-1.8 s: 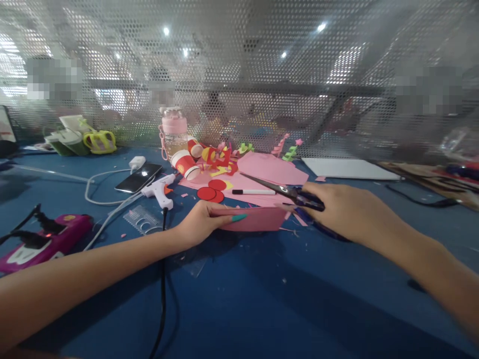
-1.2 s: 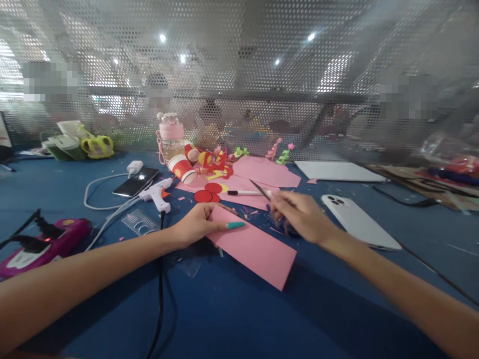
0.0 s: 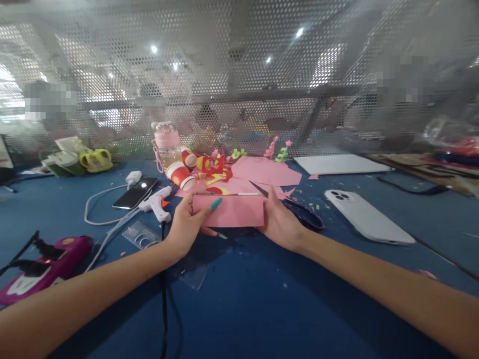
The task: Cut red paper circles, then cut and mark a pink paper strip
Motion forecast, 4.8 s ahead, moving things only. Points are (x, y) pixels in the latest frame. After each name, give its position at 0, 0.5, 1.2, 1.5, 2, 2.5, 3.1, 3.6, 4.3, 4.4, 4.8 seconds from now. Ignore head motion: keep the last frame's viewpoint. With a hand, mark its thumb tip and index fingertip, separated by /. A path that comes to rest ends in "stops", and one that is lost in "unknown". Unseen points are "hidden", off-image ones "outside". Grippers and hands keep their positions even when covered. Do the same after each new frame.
dark blue-handled scissors: (290, 207) (290, 207) (290, 207) (290, 207) (290, 207) (290, 207) (286, 205) (283, 203) (279, 202) (279, 203) (278, 210)
pink paper strip: (229, 210) (235, 212) (237, 212) (240, 217) (239, 217) (238, 218) (240, 217) (240, 219) (243, 221) stops
left hand: (221, 202)/(211, 193) (223, 204)/(212, 192) (225, 206)/(219, 209) (226, 216)/(222, 206) (225, 213)/(225, 208) (225, 212)/(226, 210) (227, 212)/(226, 209) (229, 215)/(228, 211) (232, 218)/(230, 213) (231, 218)/(230, 213) (227, 218)/(229, 215)
right hand: (265, 186)/(238, 198) (254, 209)/(251, 211) (254, 209)/(250, 208) (253, 217)/(251, 210) (253, 219)/(252, 214) (253, 222)/(253, 217) unknown

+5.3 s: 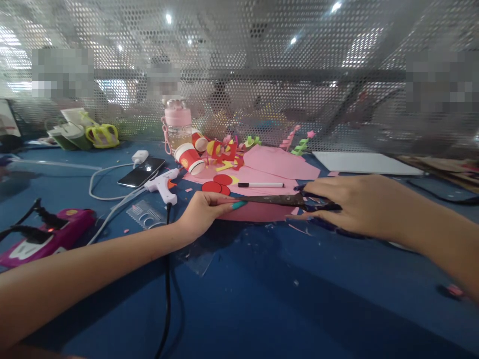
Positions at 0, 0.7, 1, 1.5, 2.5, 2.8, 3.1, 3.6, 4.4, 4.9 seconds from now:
right hand: (306, 204)/(306, 201) (306, 205)/(302, 202) (307, 205)/(305, 205) (310, 198)/(307, 198) (308, 206)/(297, 198) (308, 207)/(299, 200) (310, 208)/(297, 200) (308, 208)/(305, 205) (306, 208)/(295, 200) (311, 209)/(302, 205)

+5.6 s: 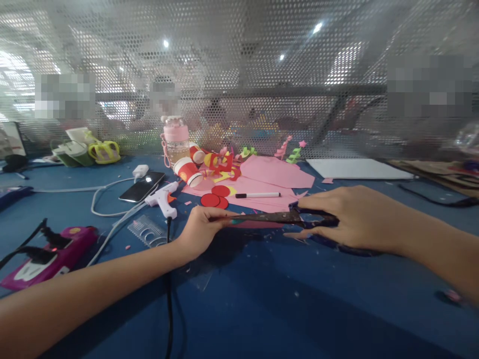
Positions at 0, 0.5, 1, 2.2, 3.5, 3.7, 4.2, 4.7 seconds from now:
dark blue-handled scissors: (292, 217) (298, 193) (293, 200) stops
pink paper strip: (251, 221) (250, 220) (245, 203) (260, 222) (263, 222) (265, 216) (269, 211) (264, 216)
left hand: (234, 221)/(242, 216) (237, 215)/(241, 210) (233, 201)/(225, 202) (221, 193)/(213, 212) (241, 207)/(225, 222) (228, 195)/(220, 214) (238, 214)/(230, 189) (234, 209)/(223, 222)
right hand: (304, 221)/(296, 218) (298, 194)/(308, 197) unknown

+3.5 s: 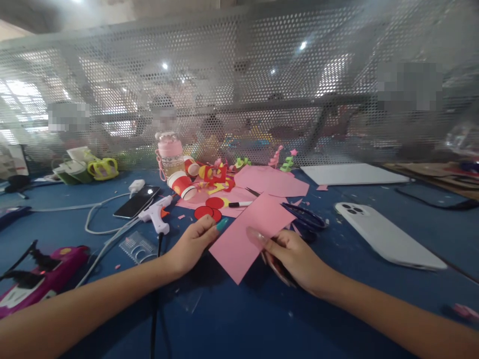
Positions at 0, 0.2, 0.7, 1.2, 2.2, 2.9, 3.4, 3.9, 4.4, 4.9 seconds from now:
pink paper strip: (251, 237) (254, 231) (257, 226) (253, 231) (255, 229) (241, 233) (245, 239) (250, 231) (251, 238) (249, 237)
clear plastic ruler: (146, 255) (146, 255) (146, 255) (146, 255) (146, 255) (146, 255) (146, 255) (176, 284) (160, 266) (160, 266)
left hand: (228, 223)/(215, 238) (216, 211)/(211, 230) (226, 230)/(220, 204) (223, 225)/(213, 239) (232, 230)/(224, 227) (220, 237)/(221, 213) (227, 244)/(222, 210) (150, 303)/(194, 276) (155, 295)/(206, 273) (167, 284)/(210, 269)
right hand: (250, 231)/(270, 265) (253, 230)/(269, 260) (254, 232)/(257, 247) (249, 236)/(258, 256) (251, 233)/(258, 254) (252, 235)/(257, 235) (260, 224)/(263, 226) (267, 218)/(275, 217) (265, 233)/(273, 225) (264, 233)/(269, 226)

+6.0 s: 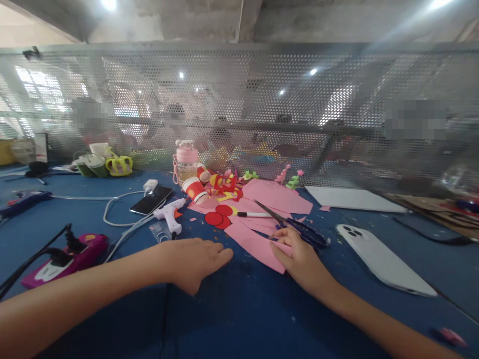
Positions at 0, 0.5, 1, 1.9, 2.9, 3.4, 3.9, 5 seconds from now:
pink paper strip: (257, 244) (257, 246) (257, 245) (258, 246) (257, 240) (257, 240) (257, 240) (258, 255)
clear plastic ruler: (176, 259) (175, 263) (190, 257) (214, 247) (149, 247) (191, 221) (206, 222) (222, 240)
left hand: (191, 278)/(222, 267) (168, 308)/(216, 281) unknown
right hand: (272, 241)/(274, 237) (272, 242)/(273, 238) (272, 242)/(273, 239) (271, 242)/(273, 240) (303, 295)/(261, 281) unknown

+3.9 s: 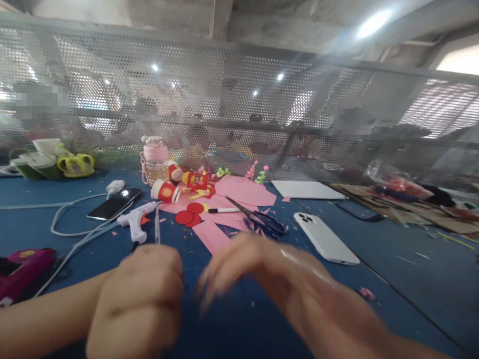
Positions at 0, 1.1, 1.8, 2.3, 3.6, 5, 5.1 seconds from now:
pink paper strip: (212, 237) (224, 252) (213, 252) (214, 246) (218, 254) stops
clear plastic ruler: (157, 229) (185, 244) (184, 241) (191, 237) (189, 240) (209, 254) (209, 255)
left hand: (177, 355)/(168, 344) (208, 325)/(196, 329) (207, 312)/(197, 323) (206, 277)/(225, 275) (195, 312)/(203, 257) (218, 284)/(216, 244) (218, 282)/(218, 243)
right hand: (263, 241)/(220, 267) (232, 284)/(216, 235) (223, 276)/(212, 257) (219, 282)/(206, 247) (219, 279)/(213, 234) (223, 273)/(215, 235) (224, 269)/(216, 235)

